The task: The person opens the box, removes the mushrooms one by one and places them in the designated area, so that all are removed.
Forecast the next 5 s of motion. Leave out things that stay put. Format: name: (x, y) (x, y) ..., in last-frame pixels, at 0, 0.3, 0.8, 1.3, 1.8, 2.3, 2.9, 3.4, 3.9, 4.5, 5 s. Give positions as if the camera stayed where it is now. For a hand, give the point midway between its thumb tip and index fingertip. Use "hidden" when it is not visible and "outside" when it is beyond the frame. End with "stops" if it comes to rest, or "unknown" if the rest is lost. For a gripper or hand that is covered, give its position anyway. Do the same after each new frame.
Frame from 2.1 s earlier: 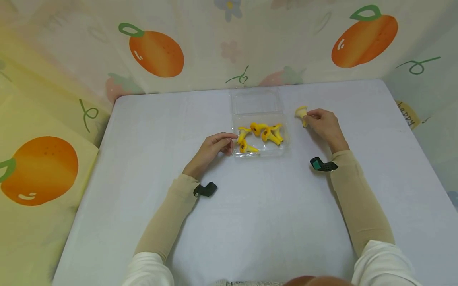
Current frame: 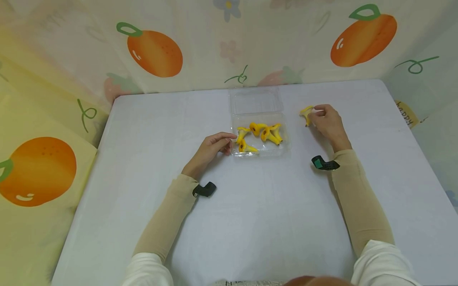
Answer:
right hand: (307, 111) (308, 110) (310, 109) (309, 108) (304, 104) (294, 99) (277, 101) (267, 107) (258, 115) (253, 122) (250, 126)

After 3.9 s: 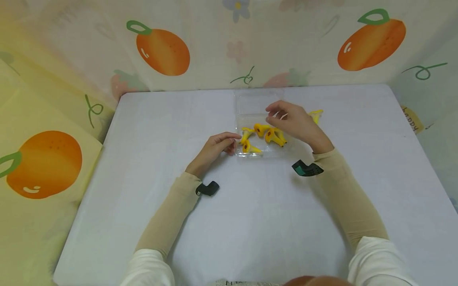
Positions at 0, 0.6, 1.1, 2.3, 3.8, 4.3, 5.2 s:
right hand: (263, 116) (258, 123) (255, 126) (253, 132) stops

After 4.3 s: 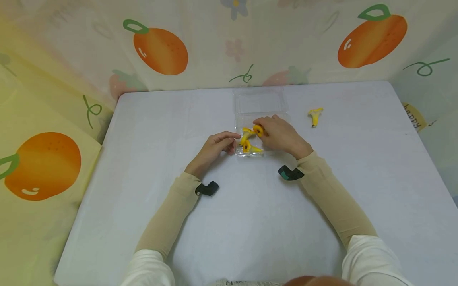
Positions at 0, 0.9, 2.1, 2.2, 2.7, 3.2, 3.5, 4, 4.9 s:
wide-capped yellow chanterelle mushroom: (259, 130) (258, 131) (260, 123) (260, 122) (265, 117) (272, 111) (278, 108) (287, 105) (300, 98)
right hand: (253, 130) (251, 131) (254, 124) (255, 123) (261, 117) (269, 112) (275, 108) (283, 104) (297, 97)

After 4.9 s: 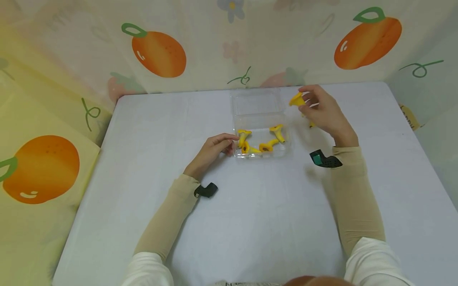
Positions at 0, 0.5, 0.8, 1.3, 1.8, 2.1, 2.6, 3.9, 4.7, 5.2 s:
wide-capped yellow chanterelle mushroom: (298, 100) (305, 99) (309, 97) (314, 96) (319, 94) (323, 94) (331, 102) (330, 112) (328, 113) (327, 115)
right hand: (295, 99) (302, 97) (306, 96) (309, 94) (314, 92) (319, 92) (328, 98) (327, 108) (327, 111) (327, 112)

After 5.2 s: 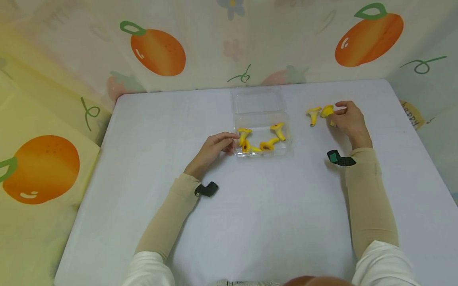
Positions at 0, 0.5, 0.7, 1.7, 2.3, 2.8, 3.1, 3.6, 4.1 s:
right hand: (328, 110) (329, 111) (328, 111) (335, 100) (320, 94) (290, 100) (279, 107) (267, 122) (264, 129)

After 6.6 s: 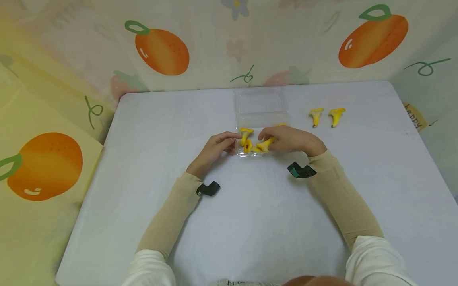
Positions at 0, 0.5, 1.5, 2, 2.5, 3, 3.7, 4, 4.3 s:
dark-centered yellow chanterelle mushroom: (266, 145) (264, 145) (263, 141) (262, 136) (262, 135) (263, 129) (269, 117) (273, 113) (281, 106)
right hand: (261, 144) (261, 144) (261, 143) (263, 139) (262, 137) (262, 131) (269, 122) (273, 117) (281, 112)

